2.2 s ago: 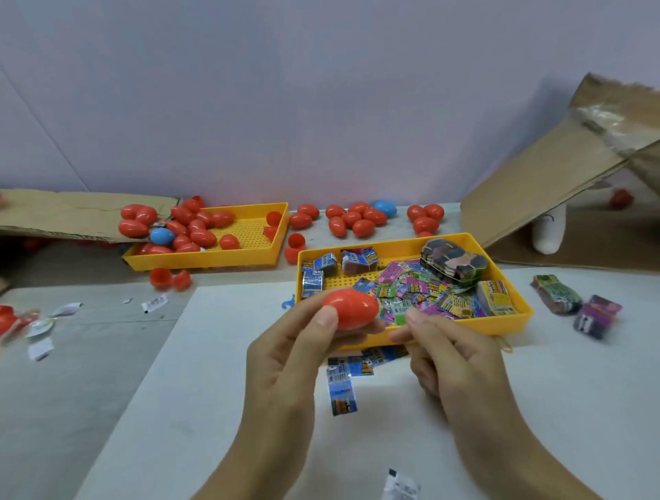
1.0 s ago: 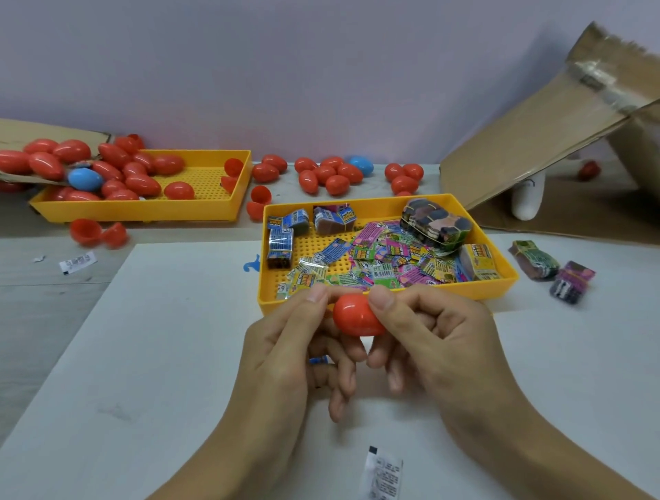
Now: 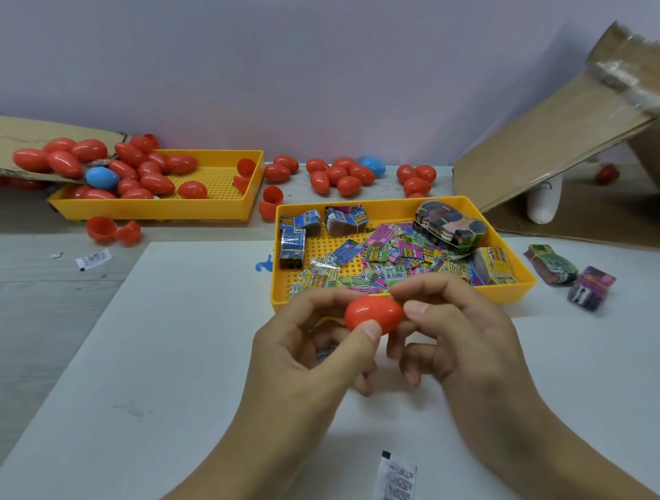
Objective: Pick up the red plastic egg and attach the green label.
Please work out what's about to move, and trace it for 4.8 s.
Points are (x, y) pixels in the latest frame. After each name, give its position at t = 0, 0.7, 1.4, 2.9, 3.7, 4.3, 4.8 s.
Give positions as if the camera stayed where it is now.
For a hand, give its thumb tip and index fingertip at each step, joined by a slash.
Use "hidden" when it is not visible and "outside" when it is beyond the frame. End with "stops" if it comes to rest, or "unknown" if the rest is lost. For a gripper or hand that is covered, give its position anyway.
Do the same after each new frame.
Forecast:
red plastic egg: (373, 313) (367, 312) (356, 315) (350, 325) (321, 336) (323, 347) (322, 354)
green label sleeve: hidden hidden hidden (390, 285) (413, 293) (388, 326) (383, 365)
left hand: (380, 341)/(376, 302) (373, 342)/(362, 270) (337, 293)/(368, 292) (367, 336)/(375, 307) (367, 337)/(373, 316) (387, 327)/(392, 339) (383, 339)/(373, 368)
right hand: (406, 315)/(390, 302) (387, 314)/(376, 277) (369, 341)/(376, 345) (445, 308)/(419, 289) (429, 276)/(451, 227) (408, 309)/(413, 255) (390, 364)/(352, 321)

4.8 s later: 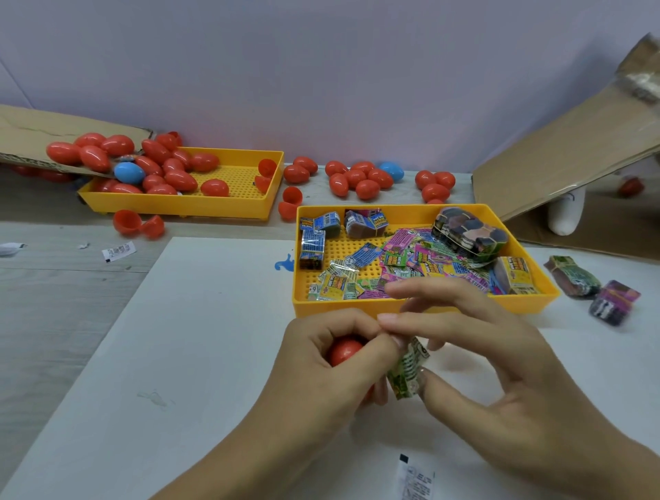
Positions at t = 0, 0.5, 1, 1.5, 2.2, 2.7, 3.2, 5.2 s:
red plastic egg: (346, 354) (361, 378) (345, 353) (344, 341) (375, 330) (376, 329) (383, 327) (383, 329)
green label sleeve: (407, 368) (410, 350) (425, 324) (410, 341) (411, 333) (409, 329) (413, 314) (416, 329)
left hand: (409, 342)/(397, 371) (393, 330)/(400, 355) (416, 334)/(416, 344) (394, 346)/(396, 320) (425, 350)/(403, 310) (405, 346)/(407, 314) (412, 341)/(407, 297) (401, 332)/(402, 276)
right hand: (411, 368)/(376, 323) (405, 377)/(420, 366) (412, 357)/(416, 356) (423, 335)/(422, 363) (428, 325)/(408, 326) (431, 332)/(406, 325) (434, 328)/(406, 325) (447, 333)/(430, 297)

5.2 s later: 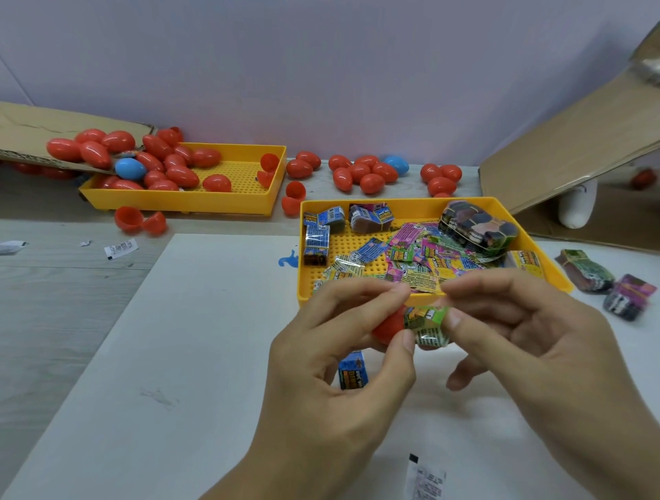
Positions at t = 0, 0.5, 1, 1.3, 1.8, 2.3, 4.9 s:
red plastic egg: (392, 326) (399, 325) (406, 325) (410, 325) (386, 304) (392, 315) hidden
green label sleeve: (427, 326) (433, 333) (436, 341) (443, 342) (423, 320) (430, 334) hidden
right hand: (459, 330)/(441, 292) (434, 335)/(422, 308) (451, 330)/(403, 327) (440, 337)/(401, 324) (454, 330)/(427, 283) (453, 347)/(438, 322) unknown

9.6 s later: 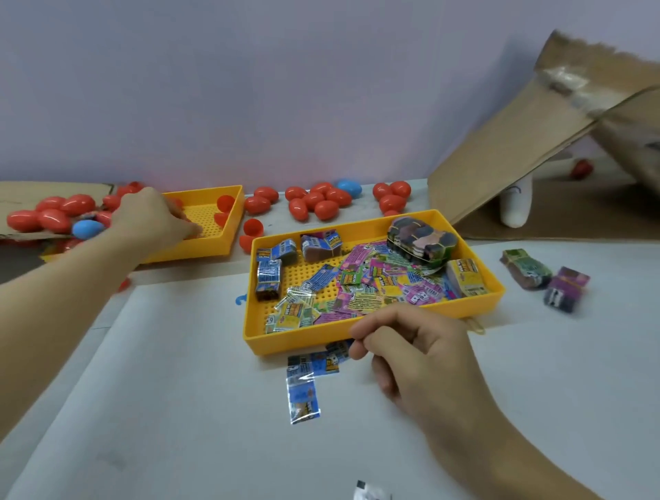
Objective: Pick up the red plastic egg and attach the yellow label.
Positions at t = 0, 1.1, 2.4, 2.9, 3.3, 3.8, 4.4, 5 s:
red plastic egg: hidden (342, 341) (343, 345) (337, 334) (337, 337) (339, 337) (330, 335) (345, 335)
left hand: (199, 222)/(178, 218) (305, 346)/(330, 334) (347, 386)/(341, 333) (293, 331)/(327, 328) (310, 339)/(319, 332) (319, 365)/(322, 323) (275, 327)/(317, 331) (334, 368)/(327, 323)
right hand: (365, 337)/(347, 340) (350, 319)/(338, 348) (345, 320)/(338, 349) (329, 365)/(324, 319) (344, 366)/(324, 325) (350, 330)/(334, 338) (332, 367)/(324, 328) (349, 336)/(337, 333)

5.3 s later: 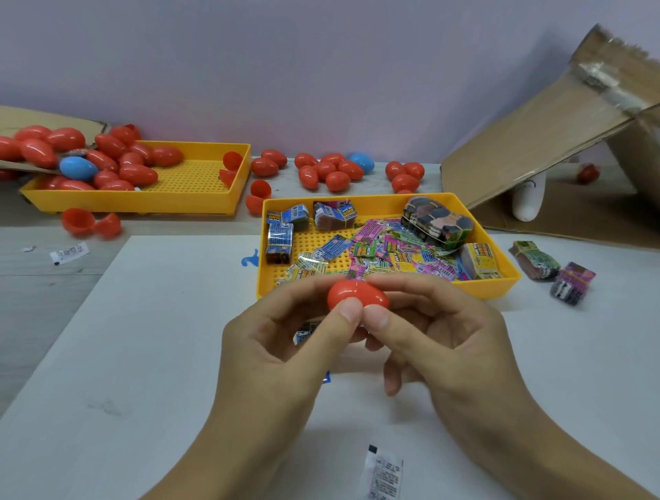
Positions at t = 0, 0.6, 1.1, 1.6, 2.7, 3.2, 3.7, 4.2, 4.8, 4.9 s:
red plastic egg: (357, 296) (321, 295) (315, 312) (321, 335) (342, 375) (341, 388) (328, 310) (351, 315) (352, 321) (349, 324)
yellow label sleeve: hidden (377, 278) (408, 274) (381, 301) (374, 321) (377, 332) (391, 321) (390, 322) (394, 335) (394, 330)
left hand: (356, 310)/(355, 275) (338, 304)/(327, 277) (307, 298)/(350, 291) (399, 324)/(395, 327) (362, 305)/(399, 352) (370, 317)/(384, 374) (349, 321)/(331, 266) (370, 330)/(382, 268) (383, 342)/(388, 279) (404, 355)/(389, 297)
right hand: (369, 323)/(363, 282) (406, 299)/(396, 284) (418, 268)/(423, 268) (396, 303)/(402, 331) (397, 336)/(367, 296) (385, 334)/(374, 320) (399, 322)/(397, 319) (396, 316)/(374, 295) (393, 323)/(375, 276) (402, 332)/(370, 284)

